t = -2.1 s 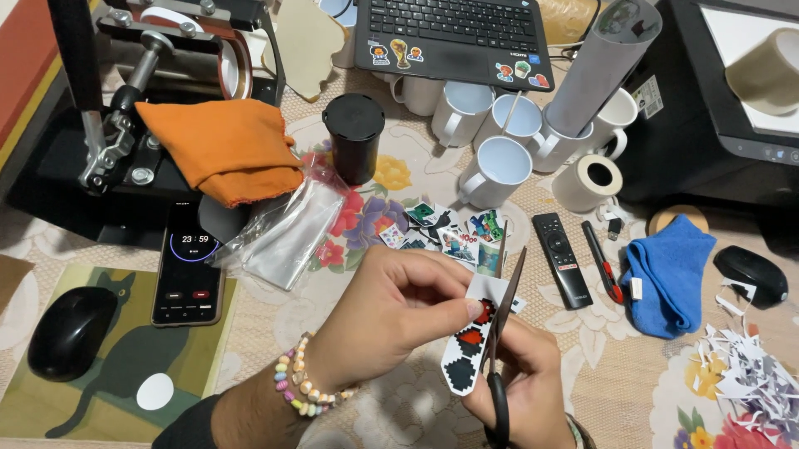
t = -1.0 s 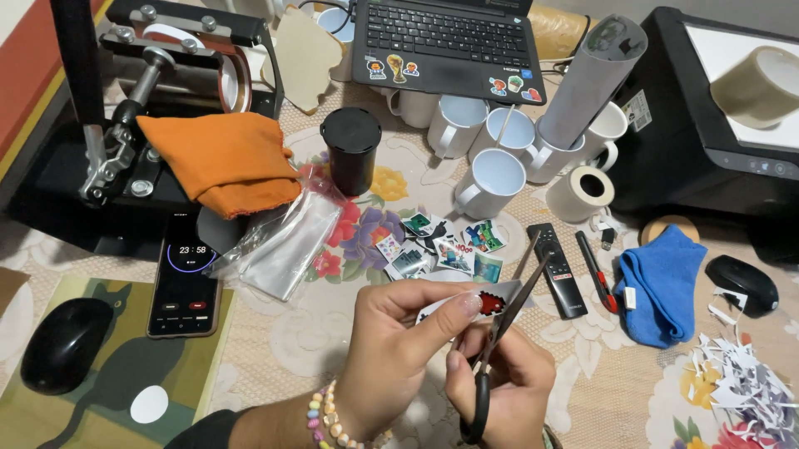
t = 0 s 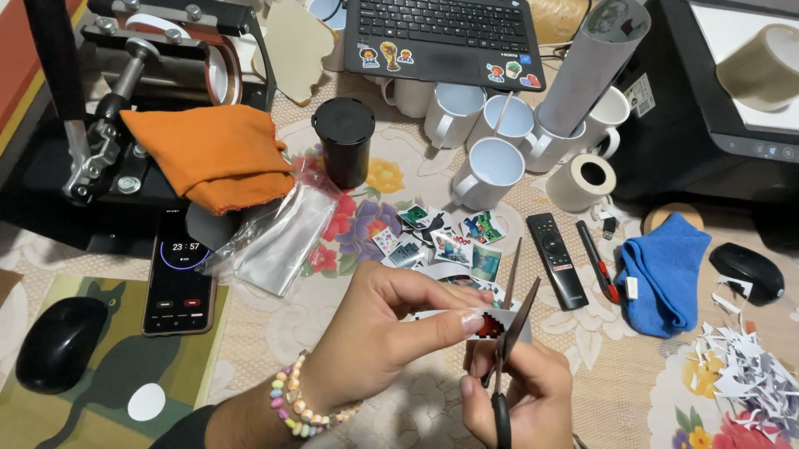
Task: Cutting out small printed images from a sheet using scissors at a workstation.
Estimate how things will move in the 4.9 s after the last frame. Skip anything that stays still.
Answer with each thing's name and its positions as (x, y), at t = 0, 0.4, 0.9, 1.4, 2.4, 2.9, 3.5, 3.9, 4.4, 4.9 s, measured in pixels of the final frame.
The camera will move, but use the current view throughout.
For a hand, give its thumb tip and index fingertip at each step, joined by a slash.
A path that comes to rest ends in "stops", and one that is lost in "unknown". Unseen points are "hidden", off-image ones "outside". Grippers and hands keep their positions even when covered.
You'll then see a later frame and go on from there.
black-handled scissors: (502, 359) (496, 367) (513, 361) (509, 357) (504, 372) (506, 372) (507, 377) (507, 390) (552, 394) hidden
pixel hearts sticker: (487, 324) (479, 331) (488, 334) (473, 323) (468, 324) (469, 330) (471, 338) (471, 347) (477, 334) (493, 342)
left hand: (483, 321)/(477, 336) (475, 331)/(473, 333) (500, 363)/(508, 328) (500, 335)/(510, 325) (492, 342)/(500, 329) (490, 348)/(479, 358) (493, 359)/(481, 365) (482, 370)/(486, 366) (487, 347)/(491, 349) (497, 332)/(468, 370)
right hand: (463, 375)/(479, 380) (460, 384)/(472, 385) (469, 374)/(474, 373) (465, 373)/(474, 365) (464, 387)/(482, 400) (464, 394)/(479, 400) (465, 398)/(489, 411) (467, 410)/(484, 419) (507, 423)/(527, 429) outside/(797, 358)

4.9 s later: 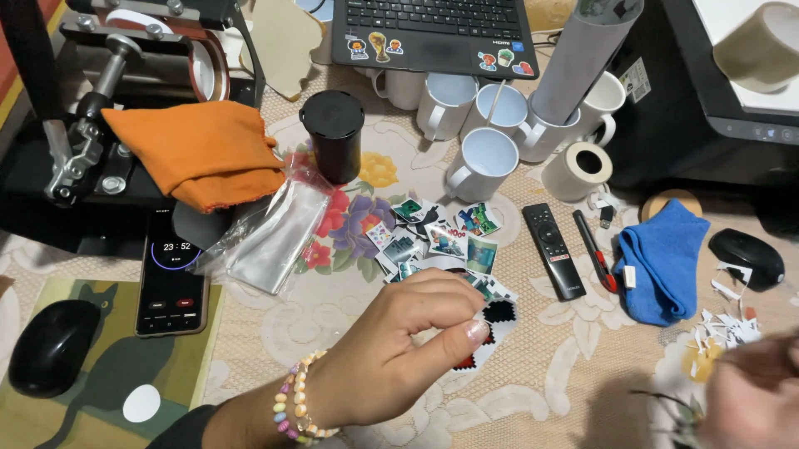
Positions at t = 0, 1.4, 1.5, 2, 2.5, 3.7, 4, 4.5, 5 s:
black-handled scissors: hidden (478, 356) (499, 347) (539, 312) (458, 314) (543, 300) (529, 304) (525, 304) (519, 305)
pixel hearts sticker: (482, 333) (480, 277) (483, 279) (463, 323) (374, 324) (318, 307) stops
teal diamond pile sticker: hidden hidden hidden hidden (414, 278) (414, 278) (414, 278) (411, 282) (390, 270)
left hand: (483, 322)/(456, 362) (465, 300)/(464, 310) (465, 302)/(464, 309) (445, 307)/(436, 317) (380, 306)/(366, 319) (418, 291)/(404, 255) (423, 294)/(410, 255) (429, 302)/(411, 258) (411, 273)/(405, 264)
right hand: outside/(796, 340) (435, 371)/(452, 371) (453, 360)/(466, 359) (488, 328)/(512, 327) (423, 331)/(435, 333) (511, 306)/(515, 309) (494, 317)/(500, 314) (492, 316)/(497, 314) (485, 320)/(490, 313)

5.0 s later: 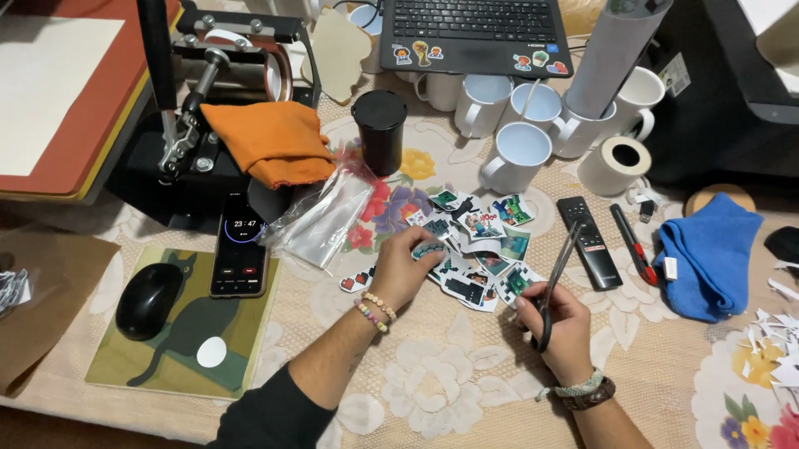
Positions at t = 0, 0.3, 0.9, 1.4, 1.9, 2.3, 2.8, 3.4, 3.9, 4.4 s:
black-handled scissors: (551, 288) (533, 294) (558, 283) (526, 320) (514, 315) (571, 303) (543, 330) (512, 322) (513, 316) (515, 314)
teal diamond pile sticker: (427, 251) (443, 246) (475, 287) (502, 289) (490, 283) (500, 272) (501, 267) (494, 257) stops
left hand: (446, 254)/(441, 245) (459, 251)/(456, 250) (497, 294)/(495, 291) (511, 288)/(508, 311) (504, 278)/(508, 287) (515, 280)/(508, 289) (518, 280)/(442, 294) (512, 266)/(473, 304) (509, 272)/(488, 306) (510, 270)/(503, 296)
right hand: (517, 301)/(522, 295) (495, 306)/(505, 302) (503, 291)/(525, 291) (481, 338)/(498, 345) (476, 327)/(486, 322) (507, 308)/(534, 314) (490, 340)/(509, 343) (463, 332)/(487, 338) (467, 321)/(491, 330) (470, 321)/(495, 338)

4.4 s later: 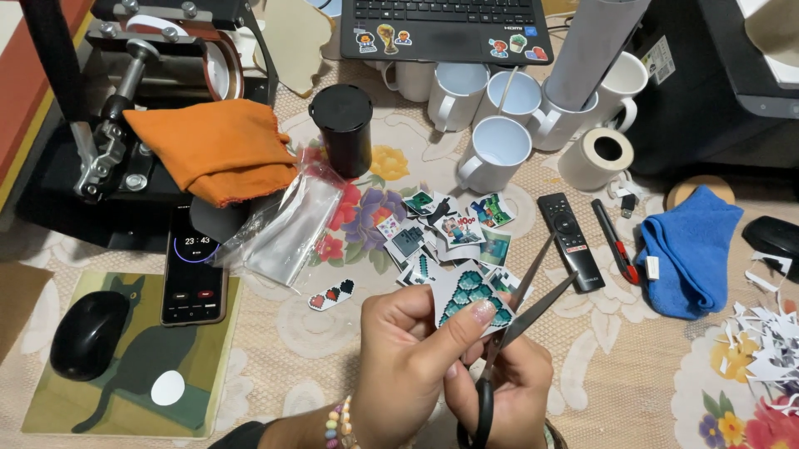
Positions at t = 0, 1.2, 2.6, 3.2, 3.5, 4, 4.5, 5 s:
black-handled scissors: (494, 347) (496, 363) (495, 350) (491, 343) (495, 342) (498, 342) (508, 337) (509, 333)
left hand: (488, 307)/(481, 336) (490, 322)/(450, 335) (487, 319)/(473, 328) (487, 318)/(470, 327) (489, 328)/(470, 332) (489, 331)/(470, 335) (484, 327)/(483, 321) (475, 301)/(460, 310)
right hand: (446, 359)/(474, 373) (451, 391)/(476, 395) (451, 372)/(477, 384) (450, 357)/(474, 377) (454, 358)/(465, 366) (458, 355)/(462, 351) (465, 359)/(480, 367) (464, 356)/(487, 373)

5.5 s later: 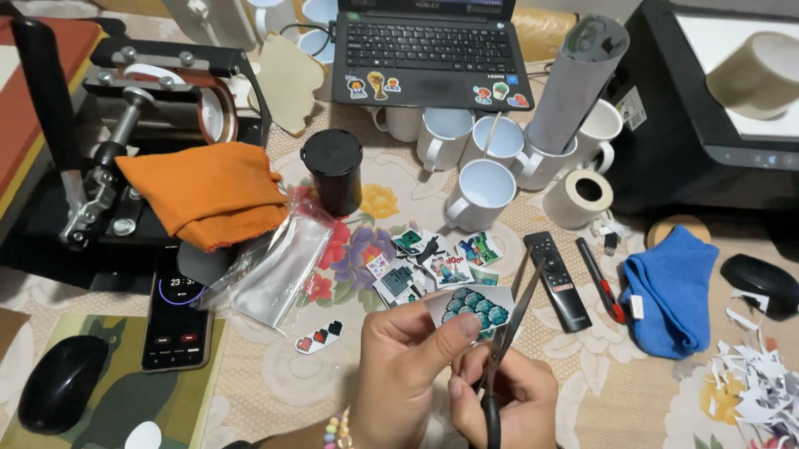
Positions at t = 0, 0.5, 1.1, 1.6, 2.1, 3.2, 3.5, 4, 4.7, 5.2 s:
black-handled scissors: (494, 358) (512, 335) (515, 333) (522, 337) (502, 351) (498, 352) (498, 347) (509, 341) (507, 328) (504, 335)
teal diamond pile sticker: (474, 312) (488, 283) (495, 285) (493, 291) (466, 300) (454, 306) (459, 309) (472, 301) stops
left hand: (478, 321)/(474, 340) (495, 287)/(478, 318) (503, 291)/(484, 320) (504, 302)/(488, 340) (475, 312)/(423, 331) (464, 321)/(439, 332) (469, 325)/(436, 339) (480, 317)/(474, 311) (480, 283)/(477, 293) (474, 285)/(467, 289)
right hand: (451, 380)/(468, 391) (460, 356)/(479, 365) (466, 348)/(487, 362) (472, 361)/(494, 371) (459, 384)/(487, 394) (460, 395)/(494, 400) (463, 391)/(491, 395) (463, 379)/(496, 386) (466, 362)/(489, 370) (464, 368)/(483, 373)

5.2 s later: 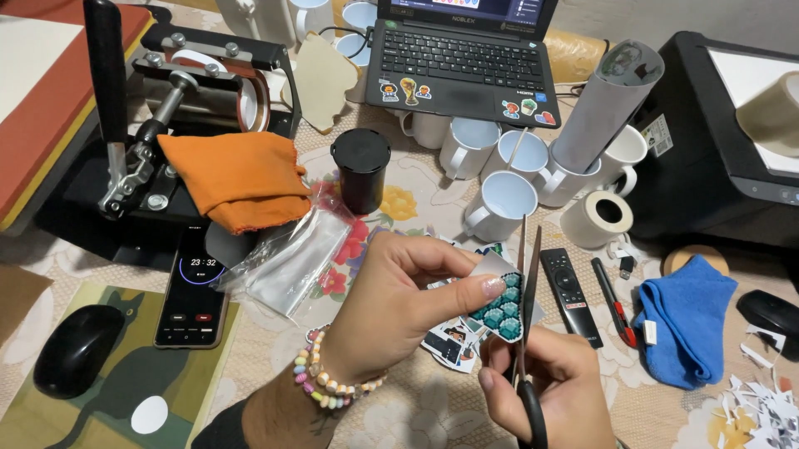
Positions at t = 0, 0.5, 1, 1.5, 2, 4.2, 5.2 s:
black-handled scissors: (522, 343) (525, 345) (528, 345) (528, 346) (527, 352) (667, 351) (511, 337)
teal diamond pile sticker: (498, 302) (506, 312) (509, 316) (508, 322) (501, 325) (510, 321) (512, 291)
left hand: (501, 287)/(492, 291) (509, 298)/(502, 302) (513, 302)/(505, 311) (514, 306)/(505, 311) (510, 309)/(499, 313) (521, 328)/(539, 264) (523, 308)/(528, 314)
right hand: (479, 372)/(497, 379) (484, 370)/(499, 378) (486, 368)/(496, 373) (488, 367)/(502, 374) (489, 373)/(510, 383) (582, 360)/(617, 377) (505, 367)/(488, 341)

